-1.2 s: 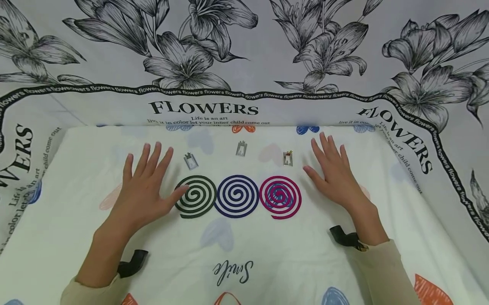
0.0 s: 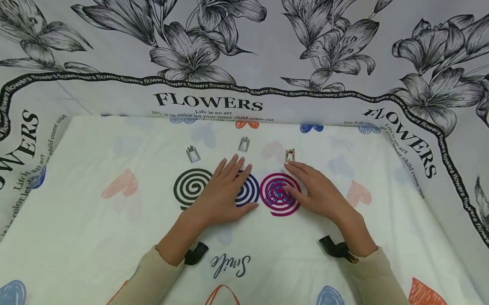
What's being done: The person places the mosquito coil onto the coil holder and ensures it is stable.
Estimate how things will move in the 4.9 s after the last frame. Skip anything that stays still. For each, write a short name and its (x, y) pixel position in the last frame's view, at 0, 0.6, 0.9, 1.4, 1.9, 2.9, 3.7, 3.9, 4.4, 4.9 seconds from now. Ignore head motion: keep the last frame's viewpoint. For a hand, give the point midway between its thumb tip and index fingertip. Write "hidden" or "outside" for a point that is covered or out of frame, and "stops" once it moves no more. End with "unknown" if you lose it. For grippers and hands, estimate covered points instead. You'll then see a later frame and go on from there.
magenta mosquito coil: (280, 193) (280, 193) (280, 193) (280, 193) (281, 194) (282, 195) (284, 181) (283, 175) (284, 161) (287, 146)
left hand: (249, 186) (268, 191) (267, 194) (268, 196) (267, 197) (269, 199) (271, 185) (270, 178) (272, 163) (277, 150)
right hand: (280, 180) (280, 187) (280, 190) (282, 194) (284, 196) (283, 197) (286, 185) (285, 178) (286, 164) (289, 149)

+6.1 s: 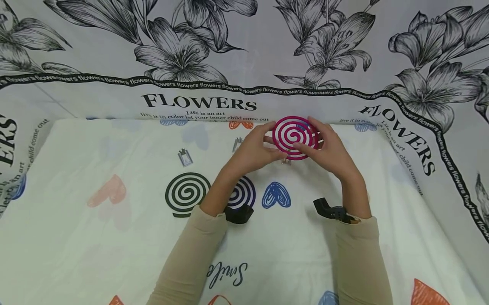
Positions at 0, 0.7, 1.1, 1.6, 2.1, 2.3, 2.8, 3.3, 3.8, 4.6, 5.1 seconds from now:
magenta mosquito coil: (295, 137) (293, 136) (293, 139) (291, 145) (291, 148) stops

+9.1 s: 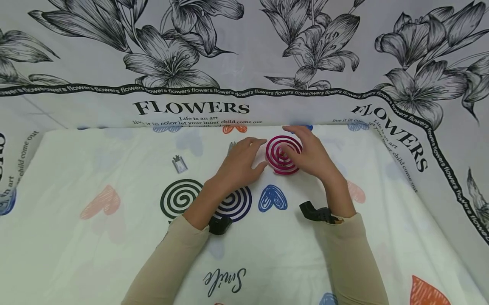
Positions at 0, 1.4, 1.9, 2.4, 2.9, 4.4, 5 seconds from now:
left hand: (261, 152) (214, 185) (214, 194) (212, 201) stops
right hand: (278, 138) (242, 163) (232, 186) (230, 197) stops

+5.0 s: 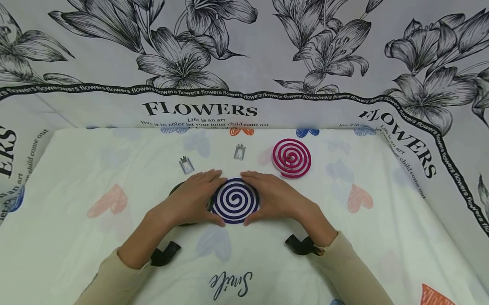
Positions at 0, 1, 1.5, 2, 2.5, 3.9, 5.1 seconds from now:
dark purple mosquito coil: (235, 201) (233, 189) (232, 174) (237, 160) (236, 148) (241, 137) (241, 140)
left hand: (219, 202) (218, 189) (215, 175) (220, 156) (218, 140) (224, 128) (225, 131)
right hand: (236, 200) (236, 190) (234, 175) (238, 161) (236, 149) (240, 121) (242, 127)

